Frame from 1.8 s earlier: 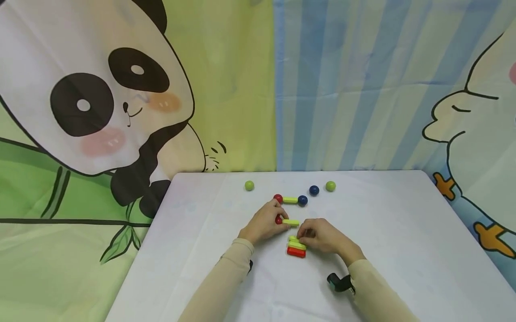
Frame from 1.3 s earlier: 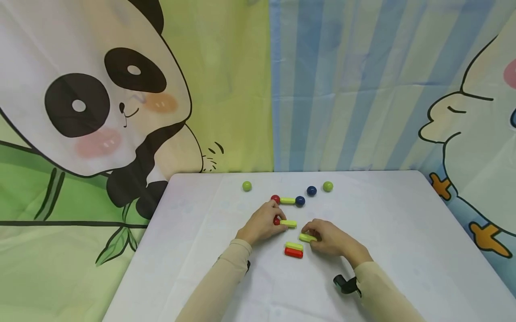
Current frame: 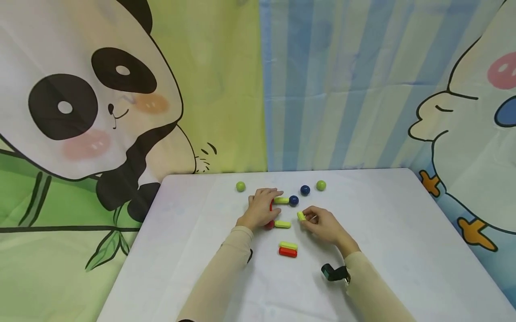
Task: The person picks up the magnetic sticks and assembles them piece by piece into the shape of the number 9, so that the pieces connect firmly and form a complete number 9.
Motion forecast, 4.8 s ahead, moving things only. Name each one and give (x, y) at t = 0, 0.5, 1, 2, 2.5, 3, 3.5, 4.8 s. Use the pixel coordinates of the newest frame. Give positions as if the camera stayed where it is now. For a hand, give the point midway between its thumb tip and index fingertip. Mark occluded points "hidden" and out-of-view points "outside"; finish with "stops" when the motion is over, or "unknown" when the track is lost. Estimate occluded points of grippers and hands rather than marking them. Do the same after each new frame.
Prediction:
right hand: (299, 220) (297, 215) (295, 214) (294, 214) (294, 214) (294, 215) (294, 216) (298, 207)

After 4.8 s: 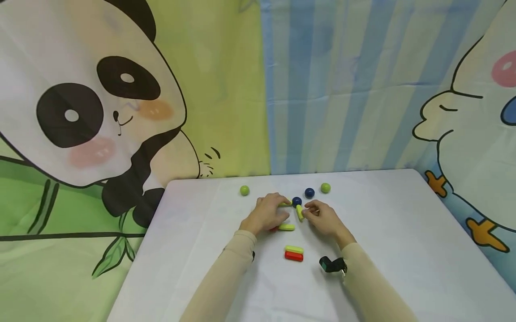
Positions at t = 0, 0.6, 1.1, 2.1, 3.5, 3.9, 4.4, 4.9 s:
blue magnetic ball: (310, 193) (309, 193) (309, 196) (312, 214) (299, 226) stops
left hand: (288, 210) (288, 225) (286, 227) (285, 228) (285, 228) (291, 231) stops
right hand: (302, 210) (306, 195) (307, 199) (308, 215) (296, 227) (295, 228) (300, 210) (296, 212)

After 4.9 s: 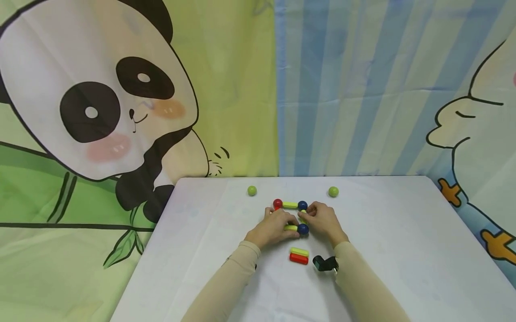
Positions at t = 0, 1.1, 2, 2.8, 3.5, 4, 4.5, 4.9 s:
left hand: (297, 233) (297, 234) (297, 232) (283, 214) stops
right hand: (302, 215) (302, 214) (302, 214) (302, 212) (302, 213) (302, 214) (306, 212) (298, 225)

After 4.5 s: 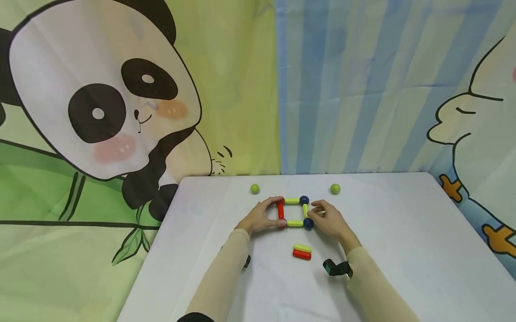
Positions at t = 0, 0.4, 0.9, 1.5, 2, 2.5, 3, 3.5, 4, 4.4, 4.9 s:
yellow-green magnetic stick: (302, 248) (302, 248) (302, 248) (301, 248) (302, 248) (304, 240) (307, 236) stops
right hand: (308, 209) (301, 222) (297, 244) (299, 249) (298, 251) (302, 242) (305, 238) (306, 238) (306, 239) (306, 236) (306, 232)

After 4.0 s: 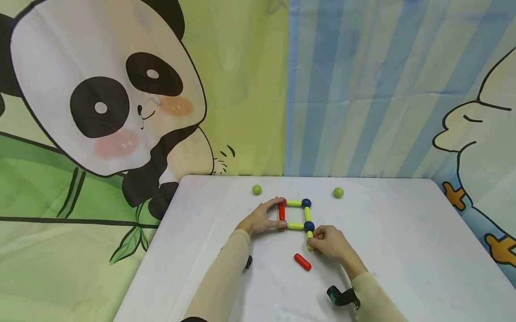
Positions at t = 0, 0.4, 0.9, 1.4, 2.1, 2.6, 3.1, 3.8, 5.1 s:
green magnetic ball: (339, 192) (339, 192) (339, 192) (339, 192) (336, 195) (338, 203) (337, 212) (333, 227) (322, 241)
right hand: (308, 242) (309, 240) (309, 236) (327, 203) (328, 197) (332, 203) (334, 213) (330, 227) (319, 242)

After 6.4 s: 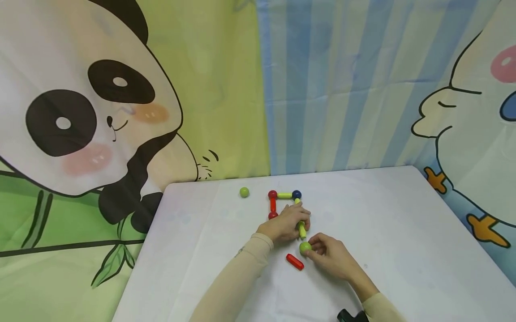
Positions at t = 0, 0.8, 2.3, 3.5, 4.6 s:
left hand: (300, 233) (302, 221) (285, 220) (276, 220) (276, 233)
right hand: (305, 250) (309, 244) (308, 244) (299, 235) (297, 226)

